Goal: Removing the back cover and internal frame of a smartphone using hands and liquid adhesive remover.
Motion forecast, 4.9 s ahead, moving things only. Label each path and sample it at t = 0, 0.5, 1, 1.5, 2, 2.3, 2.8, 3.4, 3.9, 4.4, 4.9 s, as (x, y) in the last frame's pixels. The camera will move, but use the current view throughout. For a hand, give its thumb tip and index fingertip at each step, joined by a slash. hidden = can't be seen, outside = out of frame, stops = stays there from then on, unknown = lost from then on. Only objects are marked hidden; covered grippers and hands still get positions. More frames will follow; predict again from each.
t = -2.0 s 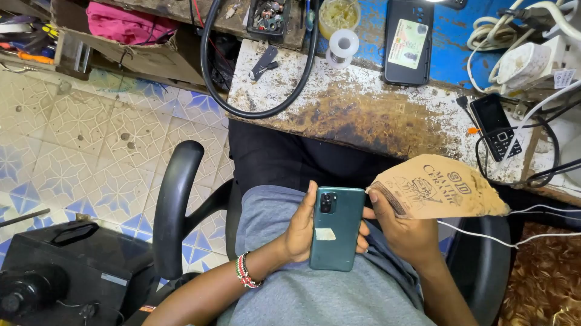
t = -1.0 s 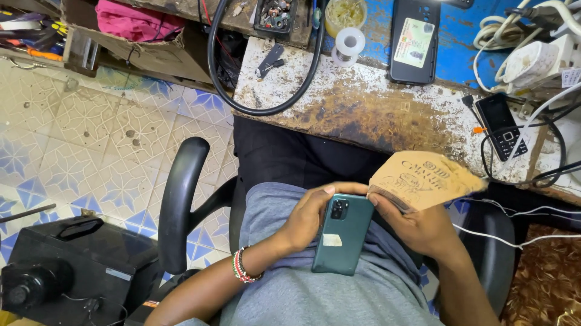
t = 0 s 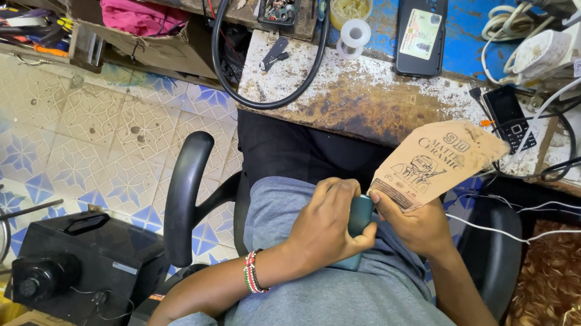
teal green smartphone: (358, 225) (359, 223) (354, 228) (342, 223) (341, 221) (342, 222) (343, 223) stops
brown screen protector card: (436, 164) (458, 170) (436, 175) (446, 172) (434, 169) (440, 171) (444, 172) (446, 174) (451, 175) (452, 184) (448, 190)
left hand: (372, 222)/(355, 197) (374, 217)/(363, 193) (371, 222)/(362, 191) (358, 219)/(337, 186) (357, 208)/(360, 203) (358, 209)/(359, 207) (360, 210)/(365, 204) (362, 208)/(352, 217) (364, 208)/(360, 214) (364, 208)/(367, 211) (365, 209)/(363, 217)
right hand: (374, 193)/(378, 207) (381, 188)/(378, 207) (367, 192)/(367, 195) (376, 193)/(373, 206) (369, 194)/(368, 206) (375, 193)/(370, 200) (376, 193)/(373, 200) (371, 193)/(371, 210) (374, 191)/(372, 204) (371, 192)/(372, 213) (371, 195)/(372, 215)

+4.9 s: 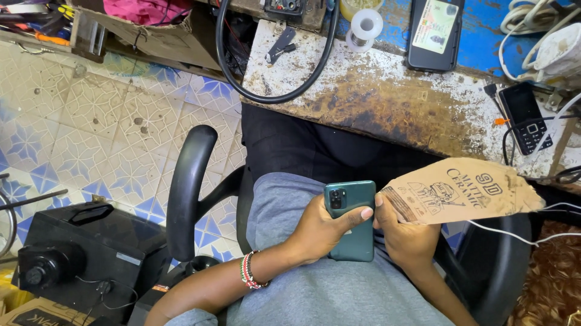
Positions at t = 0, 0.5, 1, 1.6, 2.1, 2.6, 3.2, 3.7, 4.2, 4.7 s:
brown screen protector card: (459, 190) (449, 172) (454, 181) (464, 185) (444, 196) (440, 190) (423, 180) (426, 201) (442, 215) (450, 182)
left hand: (371, 208)/(369, 216) (368, 207)/(371, 204) (371, 210)/(373, 207) (364, 198)/(364, 205) (366, 184)/(364, 187) (367, 187)/(361, 191) (362, 188)/(355, 192) (360, 188)/(352, 195) (372, 195)/(363, 202) (367, 189)/(377, 198)
right hand: (377, 193)/(378, 214) (381, 194)/(376, 207) (381, 193)/(383, 224) (379, 192)/(381, 215) (384, 189)/(381, 221) (384, 195)/(381, 216) (369, 181)/(373, 205) (376, 196)/(378, 224) (384, 206)/(388, 237) (390, 200)/(386, 223)

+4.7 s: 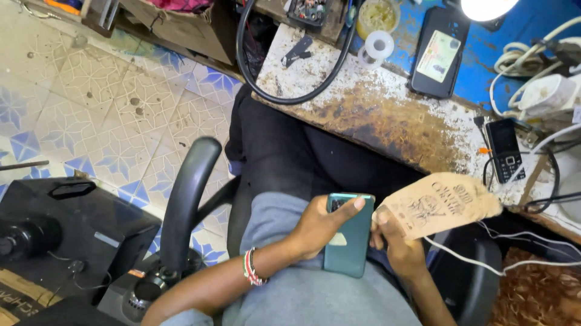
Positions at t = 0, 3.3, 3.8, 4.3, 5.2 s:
teal green smartphone: (349, 235) hidden outside outside (197, 229)
brown screen protector card: (438, 204) hidden hidden outside (203, 174)

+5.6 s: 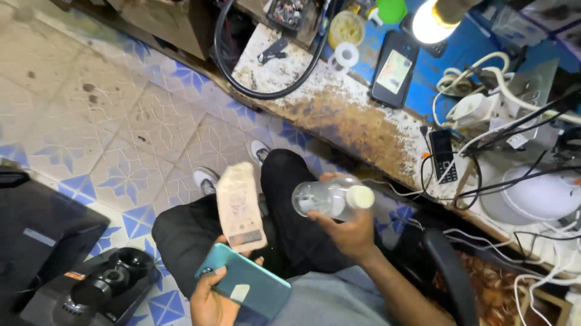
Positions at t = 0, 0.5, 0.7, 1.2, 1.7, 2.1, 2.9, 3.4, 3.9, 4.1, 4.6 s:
teal green smartphone: (243, 282) (290, 246) (286, 202) (312, 236) (309, 240) (301, 233) (306, 255) (302, 255) stops
brown screen protector card: (241, 207) (314, 182) (324, 145) (361, 196) (366, 199) (367, 202) (363, 233) (357, 245) (357, 253) (349, 254) (337, 248)
clear plastic bottle with white cap: (331, 199) (429, 133) (406, 138) stops
left hand: (223, 263)/(225, 237) (281, 225)/(286, 203) (282, 189)/(290, 166) (320, 221)/(333, 201) (320, 203)/(328, 202) (314, 197)/(317, 202) (323, 216)/(323, 222) (316, 219)/(319, 225) (309, 216)/(315, 219) (310, 216)/(314, 218) (304, 215)/(309, 218)
right hand: (312, 209)/(332, 175) (398, 138)/(443, 118) (386, 161)/(434, 141) (345, 220)/(338, 208) (328, 219)/(331, 213) (321, 212)/(318, 221) (328, 230)/(323, 248) (319, 246)/(315, 261) (317, 259)/(314, 259) (319, 256)/(316, 258) (315, 250)/(315, 257)

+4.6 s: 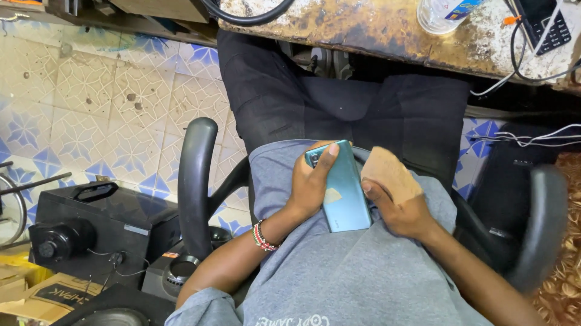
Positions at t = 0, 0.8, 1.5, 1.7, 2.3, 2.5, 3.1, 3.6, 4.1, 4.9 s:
teal green smartphone: (340, 187) (319, 184) (377, 203) (365, 205) (359, 211) (358, 211) stops
brown screen protector card: (390, 176) (410, 200) (498, 186) (483, 200) (502, 216) (503, 198) (477, 207) (460, 199) (422, 193) (426, 219)
left hand: (335, 143)/(345, 147) (284, 149)/(305, 155) (370, 218)/(379, 180) (379, 232)/(386, 185) (379, 235)/(381, 199) (383, 230)/(378, 202) (388, 225)/(380, 205) (387, 224)/(379, 204) (386, 224)/(378, 198) (379, 227)/(379, 195)
right hand: (363, 184)/(366, 192) (380, 212)/(373, 220) (407, 163)/(396, 178) (399, 167)/(394, 179) (404, 189)/(401, 205) (395, 201)/(406, 200) (408, 216)/(403, 212) (413, 212)/(400, 196) (401, 198)/(407, 202) (400, 200)/(409, 215)

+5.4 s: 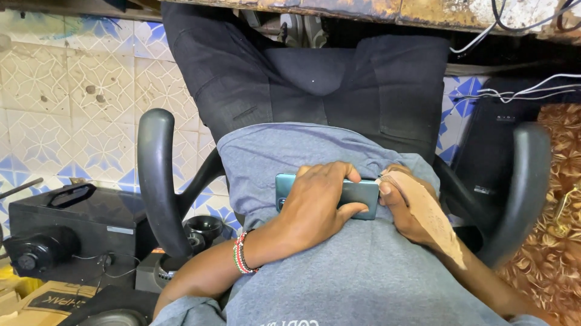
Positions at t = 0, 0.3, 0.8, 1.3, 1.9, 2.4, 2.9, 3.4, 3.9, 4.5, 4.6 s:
teal green smartphone: (330, 197) (329, 198) (325, 198) (327, 198) (367, 156) (355, 169) (350, 171) (358, 168) (367, 168) (355, 172) (354, 173)
brown screen protector card: (425, 215) (426, 218) (424, 200) (425, 218) (514, 107) (429, 138) (429, 148) (466, 75) (523, 203) (443, 179) (451, 180)
left hand: (359, 211)/(355, 180) (359, 210)/(354, 179) (356, 206)/(349, 175) (359, 206)/(349, 176) (376, 156)/(342, 130) (381, 174)/(346, 147) (376, 178)/(332, 167) (372, 170)/(339, 162) (375, 172)/(352, 169) (370, 173)/(341, 159) (365, 177)/(338, 144)
right hand: (382, 182)/(383, 201) (379, 183)/(381, 199) (374, 182)/(388, 203) (374, 202)/(390, 220) (404, 144)/(400, 158) (392, 160)/(401, 129) (389, 166)/(398, 138) (415, 152)/(414, 166) (420, 166)/(401, 153) (409, 180)/(396, 173) (408, 177)/(417, 179)

